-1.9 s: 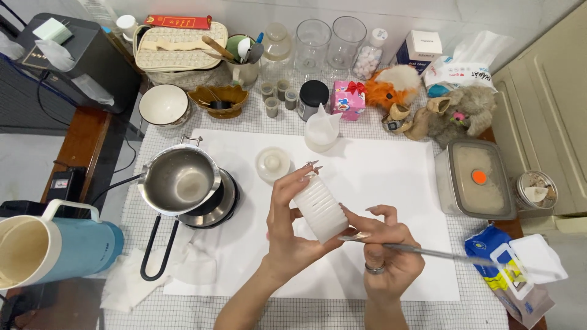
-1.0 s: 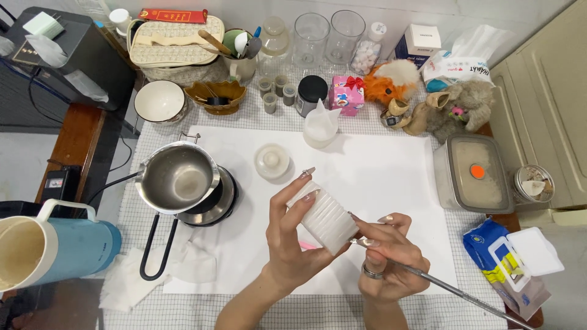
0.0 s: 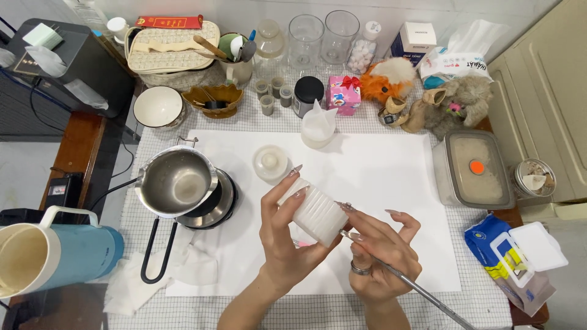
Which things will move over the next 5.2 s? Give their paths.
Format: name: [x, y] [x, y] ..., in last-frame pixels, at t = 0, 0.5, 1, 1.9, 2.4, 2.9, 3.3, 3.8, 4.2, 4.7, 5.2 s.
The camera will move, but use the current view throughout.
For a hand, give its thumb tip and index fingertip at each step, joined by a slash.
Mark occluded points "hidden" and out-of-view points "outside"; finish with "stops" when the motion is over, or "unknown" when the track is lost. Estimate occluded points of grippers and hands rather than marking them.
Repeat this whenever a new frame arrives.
white ribbed candle piece: [316, 212] [324, 210] [322, 207] [329, 206] [320, 205] [322, 208] [329, 214] [320, 203] [328, 205] [332, 207] [334, 205]
long metal carving tool: [415, 286] [435, 279] [441, 259] [432, 280] [442, 243] [445, 253] [447, 274] [440, 282] [441, 276] [441, 281] [441, 283]
left hand: [343, 219]/[300, 197] [354, 225]/[310, 193] [347, 223]/[307, 186] [365, 223]/[315, 189] [350, 228]/[305, 182] [351, 236]/[310, 187] [360, 232]/[316, 195] [355, 228]/[302, 184] [354, 229]/[330, 199] [360, 239]/[333, 198] [342, 252]/[325, 202]
right hand: [357, 242]/[361, 246] [374, 231]/[379, 233] [364, 238]/[364, 238] [371, 227]/[374, 231] [366, 240]/[359, 238] [367, 243]/[363, 242] [372, 234]/[371, 233] [400, 268]/[377, 248] [385, 248]/[366, 243] [384, 241]/[372, 251] [377, 244]/[365, 252]

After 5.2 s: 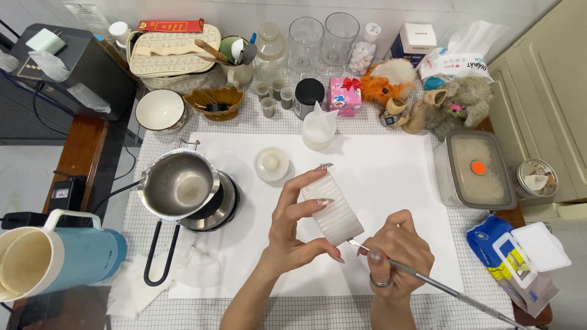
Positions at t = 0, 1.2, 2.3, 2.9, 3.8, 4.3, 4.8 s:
white ribbed candle piece: [332, 208] [338, 211] [341, 202] [344, 202] [306, 193] [311, 189] [322, 208]
long metal carving tool: [438, 285] [424, 295] [429, 286] [444, 281] [434, 284] [414, 281] [435, 291]
left hand: [340, 254]/[322, 204] [334, 259]/[327, 189] [353, 238]/[330, 181] [353, 242]/[337, 182] [314, 213]/[300, 176] [334, 216]/[306, 155] [354, 237]/[312, 178]
right hand: [374, 246]/[364, 254] [373, 250]/[365, 262] [370, 235]/[362, 248] [375, 231]/[367, 242] [420, 251]/[437, 232] [386, 233]/[381, 198] [394, 266]/[389, 255]

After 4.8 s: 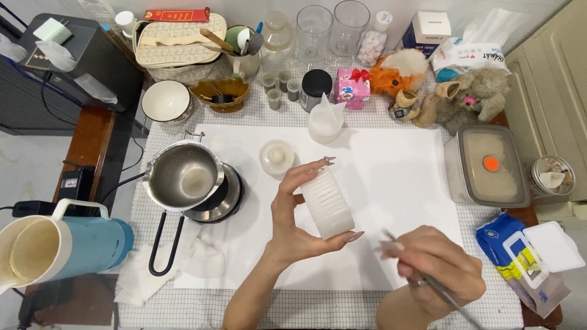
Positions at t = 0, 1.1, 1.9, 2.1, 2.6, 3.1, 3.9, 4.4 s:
white ribbed candle piece: [327, 203] [328, 200] [337, 208] [328, 205] [324, 206] [328, 206] [325, 204] [337, 210]
long metal carving tool: [442, 291] [444, 275] [466, 275] [472, 272] [451, 281] [422, 293] [440, 288] [462, 248]
left hand: [359, 233]/[316, 172] [354, 223]/[328, 188] [372, 234]/[341, 199] [361, 232]/[326, 193] [355, 226]/[324, 198] [353, 217]/[329, 198] [358, 214]/[326, 199] [375, 233]/[339, 201]
right hand: [400, 264]/[395, 252] [376, 257]/[368, 242] [401, 240]/[405, 235] [399, 253]/[393, 243] [379, 261]/[368, 254] [374, 248]/[371, 241] [372, 253]/[360, 244] [405, 229]/[394, 221]

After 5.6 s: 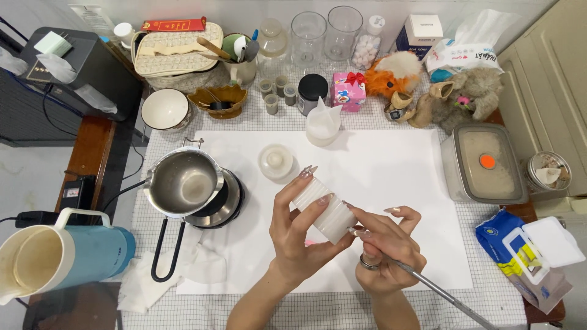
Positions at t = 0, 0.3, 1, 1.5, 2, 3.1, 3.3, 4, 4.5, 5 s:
white ribbed candle piece: [325, 211] [330, 211] [325, 207] [317, 207] [319, 209] [321, 214] [332, 223] [317, 205] [325, 206] [320, 206]
long metal carving tool: [429, 284] [454, 255] [426, 288] [458, 251] [439, 280] [423, 292] [426, 288] [442, 264] [449, 250] [443, 273]
left hand: [352, 220]/[325, 200] [367, 234]/[328, 197] [351, 218]/[323, 196] [354, 226]/[309, 192] [348, 231]/[319, 197] [350, 232]/[319, 204] [369, 240]/[335, 213] [345, 224]/[315, 193] [361, 230]/[324, 187] [348, 224]/[316, 190]
right hand: [372, 244]/[368, 239] [397, 234]/[393, 229] [367, 243]/[360, 236] [379, 250]/[372, 246] [360, 246]/[349, 240] [365, 255]/[354, 247] [382, 248]/[380, 240] [358, 240]/[349, 237] [377, 229]/[370, 224] [365, 242]/[357, 236]

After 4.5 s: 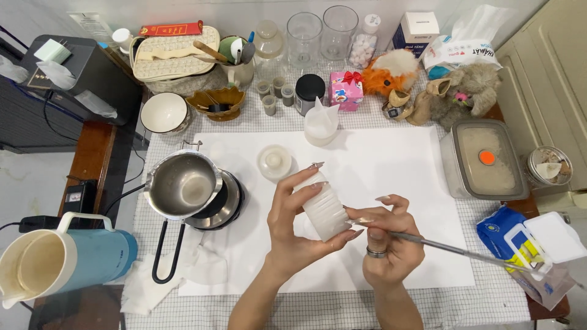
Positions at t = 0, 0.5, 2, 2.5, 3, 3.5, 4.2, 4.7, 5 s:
white ribbed candle piece: [322, 206] [317, 207] [319, 202] [316, 205] [325, 214] [316, 207] [321, 205] [324, 208] [311, 201]
long metal carving tool: [448, 248] [441, 271] [423, 279] [444, 252] [438, 277] [437, 274] [427, 281] [424, 285] [459, 261]
left hand: [358, 230]/[320, 188] [345, 224]/[312, 191] [347, 215]/[317, 188] [345, 216]/[314, 188] [359, 231]/[324, 197] [345, 228]/[314, 194] [348, 221]/[317, 190] [355, 224]/[323, 191] [346, 221]/[302, 181]
right hand: [375, 229]/[367, 223] [362, 242]/[355, 236] [356, 230]/[348, 227] [356, 232]/[349, 234] [374, 236]/[365, 233] [354, 244]/[345, 239] [358, 232]/[352, 231] [364, 224]/[363, 221] [401, 218]/[397, 231]

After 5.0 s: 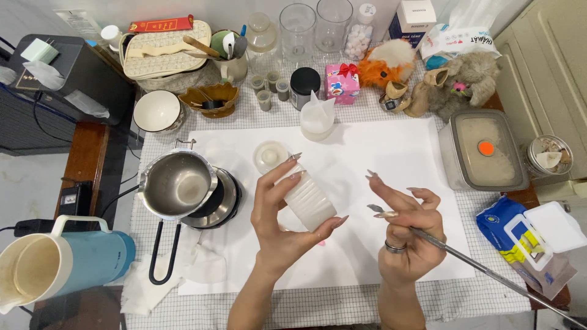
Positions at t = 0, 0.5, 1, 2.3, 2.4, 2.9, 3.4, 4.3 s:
white ribbed candle piece: [307, 199] [304, 200] [303, 205] [315, 205] [316, 206] [318, 209] [315, 208] [311, 196]
long metal carving tool: [460, 257] [434, 265] [437, 272] [424, 277] [427, 274] [407, 286] [404, 285] [366, 294]
left hand: [344, 218]/[298, 179] [281, 205]/[300, 163] [280, 216]/[307, 178] [291, 208]/[323, 179] [292, 210]/[326, 182] [294, 216]/[331, 187] [290, 216]/[329, 186] [299, 215]/[321, 177]
right hand: [400, 213]/[396, 226] [398, 232]/[391, 230] [401, 257]/[400, 245] [372, 257]/[364, 248] [375, 259]/[368, 248] [367, 268]/[361, 261] [367, 271]/[358, 258] [340, 273]/[339, 259]

